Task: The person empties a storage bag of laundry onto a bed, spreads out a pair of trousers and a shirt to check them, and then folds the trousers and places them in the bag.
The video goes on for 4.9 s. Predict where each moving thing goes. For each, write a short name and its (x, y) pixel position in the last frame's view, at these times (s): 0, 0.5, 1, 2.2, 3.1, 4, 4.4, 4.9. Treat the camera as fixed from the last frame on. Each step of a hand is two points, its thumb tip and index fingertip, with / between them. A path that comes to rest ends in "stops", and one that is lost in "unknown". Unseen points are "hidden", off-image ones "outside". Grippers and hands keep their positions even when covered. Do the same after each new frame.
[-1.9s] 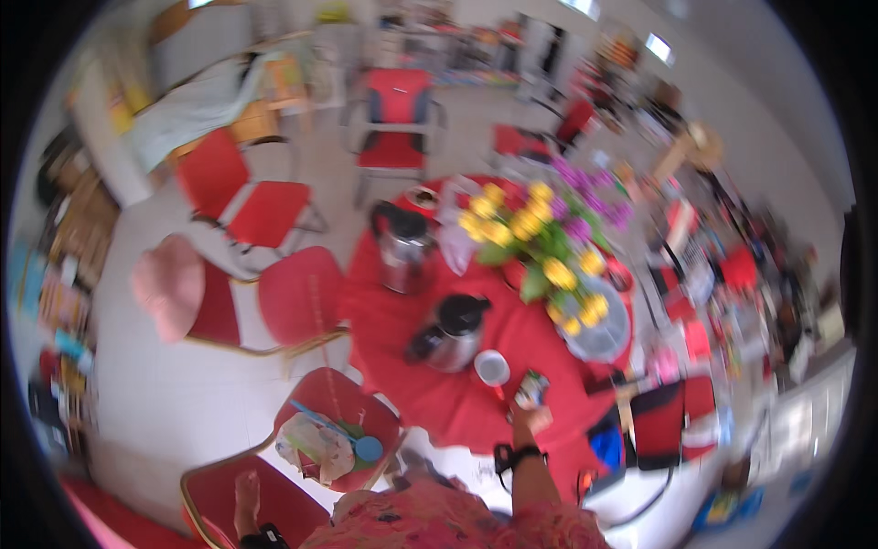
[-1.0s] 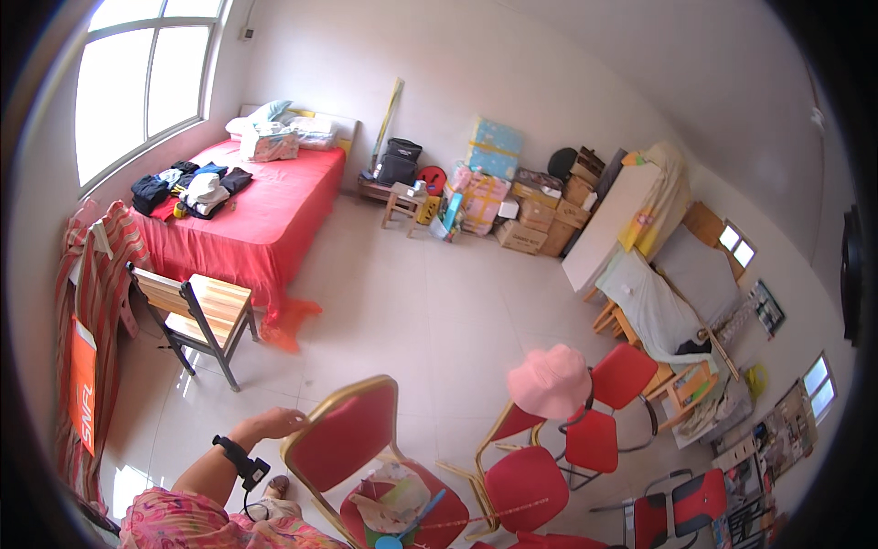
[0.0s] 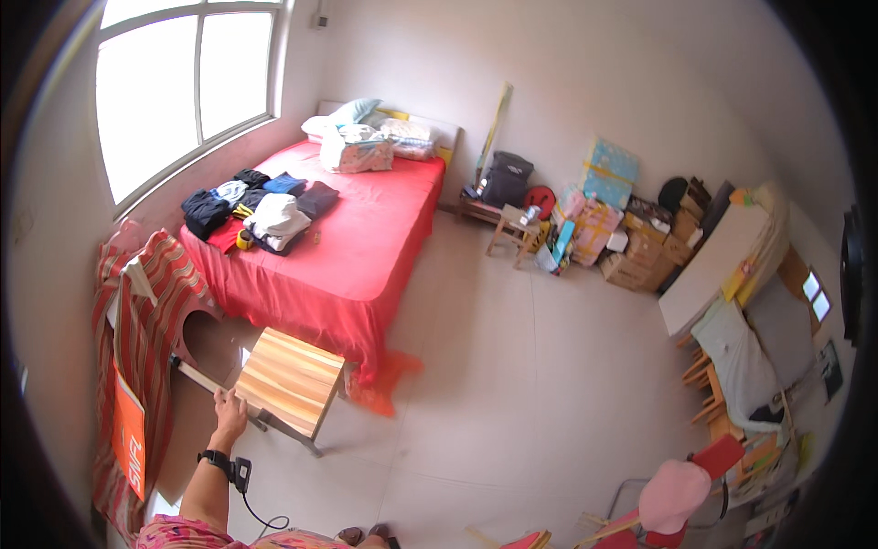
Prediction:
wooden chair with dark metal frame: (279, 388) (275, 393) (275, 394) (292, 379) (497, 367) (521, 281) (476, 251) (469, 251)
left hand: (244, 407)/(232, 390) (187, 391)/(175, 375) (165, 370)/(182, 378) (216, 310)/(220, 321) (462, 274)/(469, 286) (478, 232)/(486, 238) (447, 234)/(454, 237) (463, 260)/(471, 259)
right hand: outside (556, 531)/(561, 525) (341, 461)/(349, 450) (313, 415)/(323, 406) (561, 389)/(567, 383) (571, 263)/(571, 262) (522, 231)/(517, 229) (514, 238)/(506, 237)

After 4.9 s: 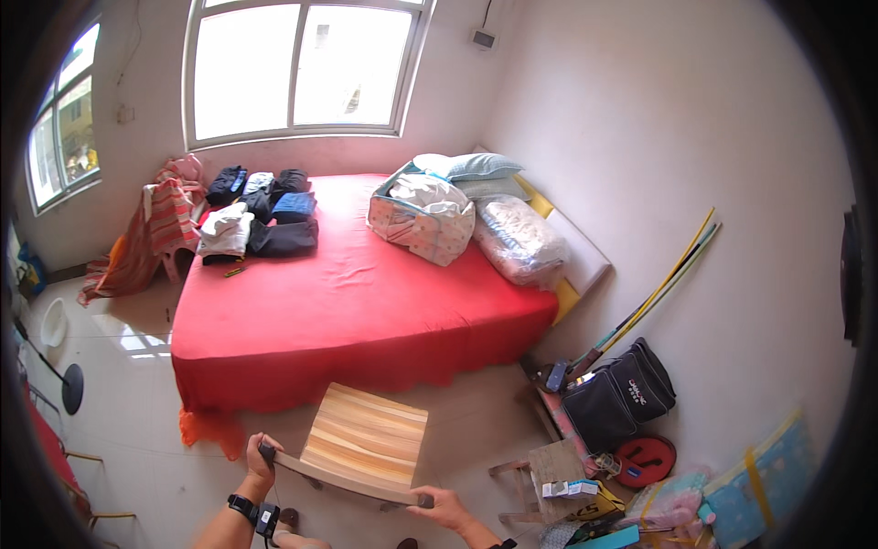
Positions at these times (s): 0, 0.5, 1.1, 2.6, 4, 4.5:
wooden chair with dark metal frame: (359, 446) (360, 463) (364, 463) (409, 371) stops
white long-sleeved top: (428, 194) (428, 194) (428, 194) (428, 194) (428, 194) (440, 215)
left hand: (259, 434)/(273, 448) (246, 472)/(262, 473) (334, 503)/(322, 501) outside (395, 236)/(388, 224) (431, 213)/(400, 200)
right hand: (409, 508)/(412, 494) (405, 532)/(404, 509) (509, 519)/(507, 507) (474, 307)/(471, 301) (465, 271)/(463, 269) (475, 273)/(464, 265)

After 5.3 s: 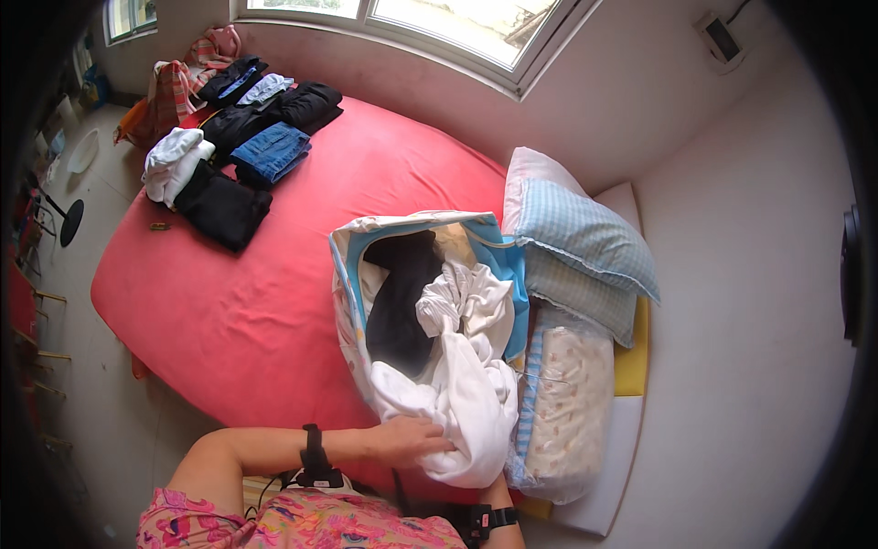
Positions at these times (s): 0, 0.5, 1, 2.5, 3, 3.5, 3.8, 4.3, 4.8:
white long-sleeved top: (460, 391) (294, 371) (267, 349) (263, 380) (207, 341) stops
black trousers: (399, 302) (399, 302) (399, 302) (350, 298) (346, 298) (358, 309) (252, 352) (241, 358) (230, 310)
white shirt with orange patch: hidden hidden hidden (442, 313) (442, 313) (436, 321) (407, 317) (400, 310) (238, 307)
left hand: (423, 458)/(452, 447) (254, 434)/(260, 393) (244, 428)/(238, 415) (235, 410)/(217, 390) (261, 369)/(244, 345) (305, 384)/(304, 366) (203, 395)/(204, 379) (217, 408)/(199, 379) (263, 431)/(265, 417)
right hand: (516, 437)/(496, 417) (267, 421)/(266, 371) (443, 317)/(467, 310) (385, 328)/(390, 319) (420, 333)/(459, 307) (421, 351)/(422, 346) (434, 380)/(434, 368) (454, 359)/(458, 345) (249, 415)/(249, 393)

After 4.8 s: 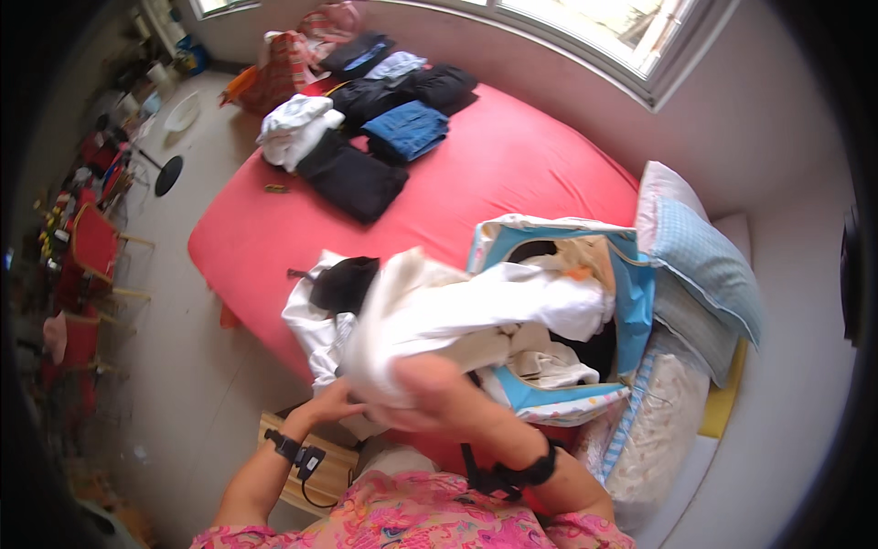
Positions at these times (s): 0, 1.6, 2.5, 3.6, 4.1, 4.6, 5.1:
white shirt with orange patch: (460, 316) (480, 327) (392, 280) (392, 280) (392, 280) (392, 280) hidden
black garment with white label: (593, 350) (593, 350) (512, 304) (443, 352) (466, 407) stops
cream sweater: hidden (616, 274) (616, 274) (616, 274) (616, 274) (591, 277) (634, 355)
black top: hidden (564, 259) (564, 259) (564, 259) (564, 259) (529, 265) (432, 254)
left hand: (363, 409)/(368, 395) (402, 391)/(406, 369) (481, 330)/(488, 292) (301, 355)/(310, 332) (496, 328)/(485, 289) (482, 301)/(482, 280) (368, 341)/(386, 296)
right hand: (383, 409)/(391, 387) (503, 347)/(508, 320) (547, 318)/(580, 323) (458, 377)/(450, 378) (539, 293)/(562, 299) (547, 303)/(554, 309) (545, 381)/(544, 351)

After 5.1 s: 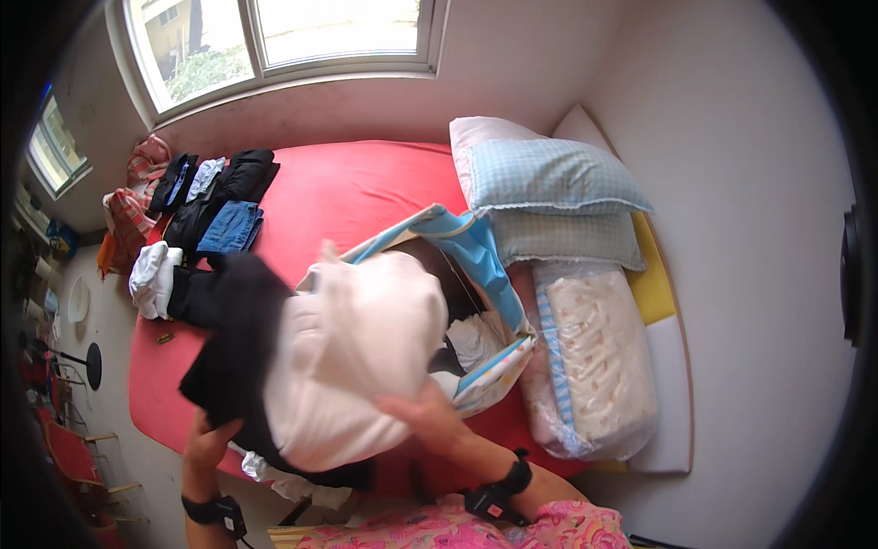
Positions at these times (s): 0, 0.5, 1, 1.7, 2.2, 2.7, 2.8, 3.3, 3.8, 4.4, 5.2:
cream sweater: (354, 357) (269, 416) (215, 437) stops
black top: (236, 343) (235, 449) (225, 429) (225, 429) hidden hidden hidden hidden hidden hidden hidden
dark grey garment: hidden (380, 319) (380, 319) (384, 319) (308, 394) (275, 415) (274, 414) (247, 395) (214, 370) stops
black and white jacket: hidden (437, 344) (437, 344) (437, 344) (435, 351) (457, 340) (460, 334) (263, 336) (279, 392) (283, 385) (281, 379)
crumpled white clothes: hidden hidden hidden hidden hidden (438, 320) (438, 320) (438, 320) (438, 320) (397, 315) (438, 286)
left hand: (242, 426)/(239, 387) (278, 466)/(259, 448) (294, 427)/(275, 398) (375, 374)/(356, 344) (244, 453)/(239, 419) (253, 465)/(239, 450) (250, 461)/(237, 445) (225, 464)/(214, 450) (302, 462)/(263, 433) (316, 452)/(282, 428) (307, 438)/(274, 418)
right hand: (380, 398)/(379, 369) (303, 457)/(311, 426) (457, 379)/(463, 366) (442, 382)/(466, 340) (455, 366)/(462, 347) (427, 397)/(428, 397) (418, 397)/(420, 395) (205, 431)/(199, 422) (344, 462)/(332, 458) (422, 361)/(396, 311) (476, 316)/(484, 270)

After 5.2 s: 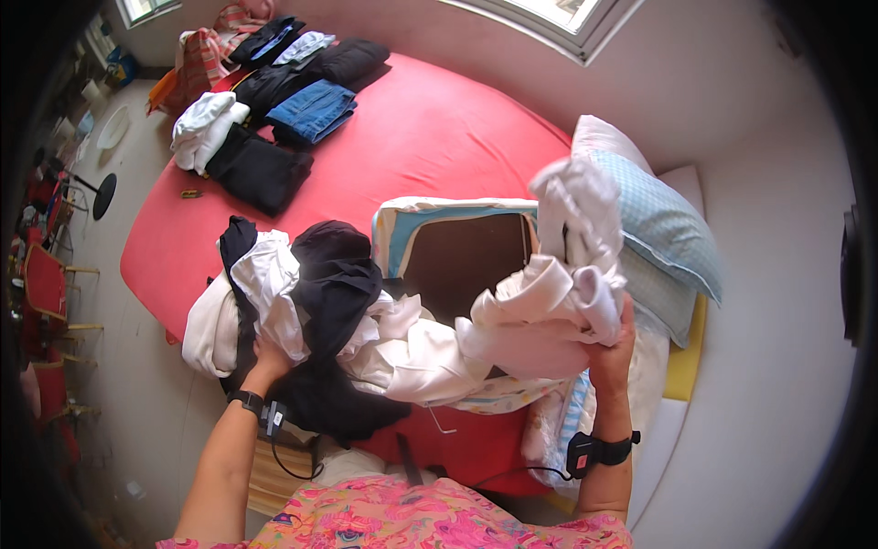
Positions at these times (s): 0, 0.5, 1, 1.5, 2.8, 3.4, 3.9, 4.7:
black and white jacket: (305, 288) (330, 235) stops
crumpled white clothes: (556, 281) (240, 327) (287, 327) (301, 308) (299, 288) stops
off-white sweatpants: (412, 357) (412, 357) (412, 357) (413, 347) (387, 342) (382, 349) stops
left hand: (299, 356)/(274, 322) (268, 372)/(268, 361) (285, 391)/(264, 341) (296, 365)/(275, 316) (301, 348)/(316, 318) stops
right hand: (568, 326)/(595, 286) (295, 348)/(339, 290) (323, 375)/(343, 336) (442, 376)/(451, 357) (339, 376)/(334, 363) (474, 353)/(467, 349) (469, 321)/(463, 317) (561, 330)/(525, 340)

